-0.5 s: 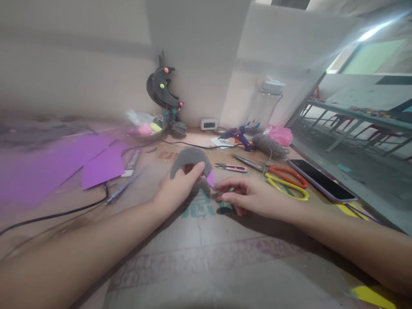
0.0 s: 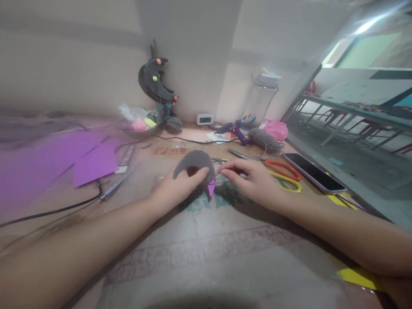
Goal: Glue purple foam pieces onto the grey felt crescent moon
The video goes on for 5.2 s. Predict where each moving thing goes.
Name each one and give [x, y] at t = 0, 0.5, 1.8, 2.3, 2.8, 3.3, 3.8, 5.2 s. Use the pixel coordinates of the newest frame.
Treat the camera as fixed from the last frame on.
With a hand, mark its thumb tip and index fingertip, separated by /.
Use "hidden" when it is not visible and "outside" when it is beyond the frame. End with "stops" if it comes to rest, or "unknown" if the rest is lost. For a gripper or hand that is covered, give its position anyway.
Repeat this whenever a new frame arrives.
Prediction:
left hand: [207, 168]/[204, 177] [203, 167]/[197, 181] [209, 168]/[204, 183] [210, 167]/[204, 181] [211, 170]/[202, 185] stops
right hand: [222, 173]/[218, 176] [223, 173]/[223, 177] [224, 172]/[219, 177] [219, 180]/[216, 168] [221, 177]/[222, 180] [221, 177]/[221, 181] [221, 176]/[219, 176] [232, 174]/[235, 169]

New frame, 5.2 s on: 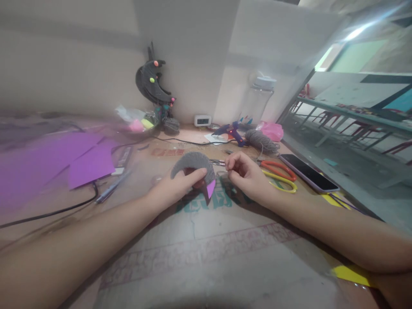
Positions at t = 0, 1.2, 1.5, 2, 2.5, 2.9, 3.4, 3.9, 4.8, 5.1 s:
right hand: [229, 174]/[232, 170] [217, 180]/[219, 186] [218, 179]/[219, 185] [223, 169]/[220, 170] [223, 170]/[220, 175] [229, 171]/[222, 172] unknown

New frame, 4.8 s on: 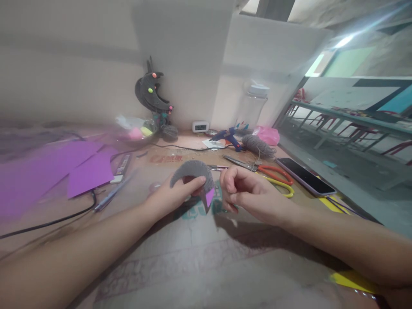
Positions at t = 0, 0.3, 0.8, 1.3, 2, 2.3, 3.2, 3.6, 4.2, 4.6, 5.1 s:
grey crescent moon with purple tip: [194, 168] [194, 168] [194, 168] [194, 168] [196, 165] [195, 165] [201, 178] [199, 171] [191, 159] [191, 160] [186, 158]
right hand: [225, 198]/[234, 192] [228, 176]/[226, 178] [221, 178]/[220, 179] [218, 180]/[214, 183] [213, 183]/[216, 192] [221, 171]/[214, 182] [217, 186]/[207, 182] [219, 180]/[208, 175] [235, 153]/[231, 148] [221, 174]/[222, 180] [232, 162]/[227, 157]

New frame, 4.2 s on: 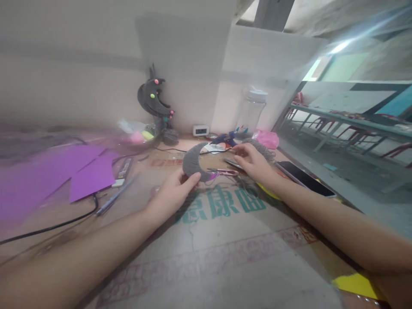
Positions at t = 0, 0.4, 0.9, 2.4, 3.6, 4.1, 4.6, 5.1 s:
blue hot glue gun: [227, 138] [227, 138] [227, 138] [241, 182] [235, 184] [235, 184] [237, 182] [239, 179]
right hand: [235, 156]/[232, 152] [222, 178]/[222, 184] [232, 165]/[228, 161] [233, 190]/[237, 185] [230, 193]/[235, 190] [230, 193]/[235, 190] [232, 189]/[236, 186] [233, 185]/[239, 185]

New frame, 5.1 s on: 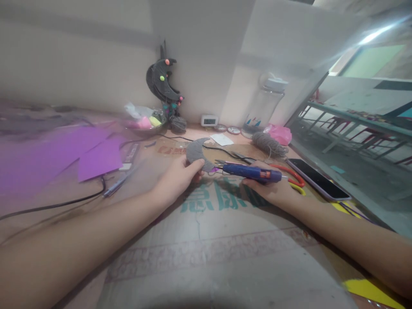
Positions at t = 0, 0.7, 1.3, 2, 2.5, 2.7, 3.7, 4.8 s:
grey crescent moon with purple tip: [195, 153] [198, 155] [199, 155] [197, 150] [205, 169] [210, 170] [207, 153] [205, 151]
blue hot glue gun: [251, 173] [264, 140] [222, 126] [224, 129] stops
left hand: [205, 160]/[201, 168] [207, 162]/[201, 171] [209, 164]/[202, 172] [208, 161]/[200, 168] [206, 163]/[208, 160] [209, 169]/[211, 164] [216, 174]/[208, 164] [205, 163]/[206, 163]
right hand: [243, 179]/[248, 179] [254, 146]/[250, 152] [215, 127]/[218, 131] [230, 147]/[227, 149] [223, 183]/[224, 191] [226, 182]/[226, 190] [235, 169]/[235, 177] [233, 168]/[233, 173]

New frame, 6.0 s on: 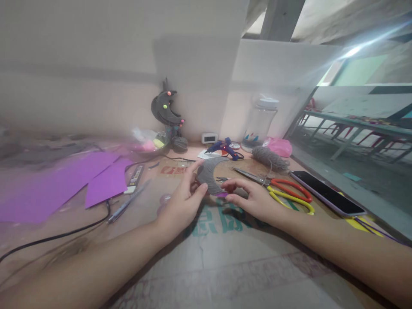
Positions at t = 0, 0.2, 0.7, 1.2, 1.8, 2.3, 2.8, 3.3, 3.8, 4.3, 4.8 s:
left hand: [208, 183]/[204, 162] [208, 184]/[206, 163] [214, 183]/[211, 182] [211, 179]/[210, 184] [210, 178]/[211, 183] [211, 179]/[210, 185] [212, 179]/[210, 185] [212, 179]/[210, 185] [212, 178]/[211, 185] [210, 179]/[211, 184] [211, 177]/[208, 185]
right hand: [224, 196]/[221, 191] [225, 195]/[221, 192] [227, 196]/[227, 199] [242, 169]/[233, 168] [237, 171]/[239, 176] [236, 173]/[239, 179] [234, 179]/[236, 179] [233, 179]/[236, 181] [235, 181]/[236, 180] [234, 179]/[244, 188] [231, 191]/[227, 173]

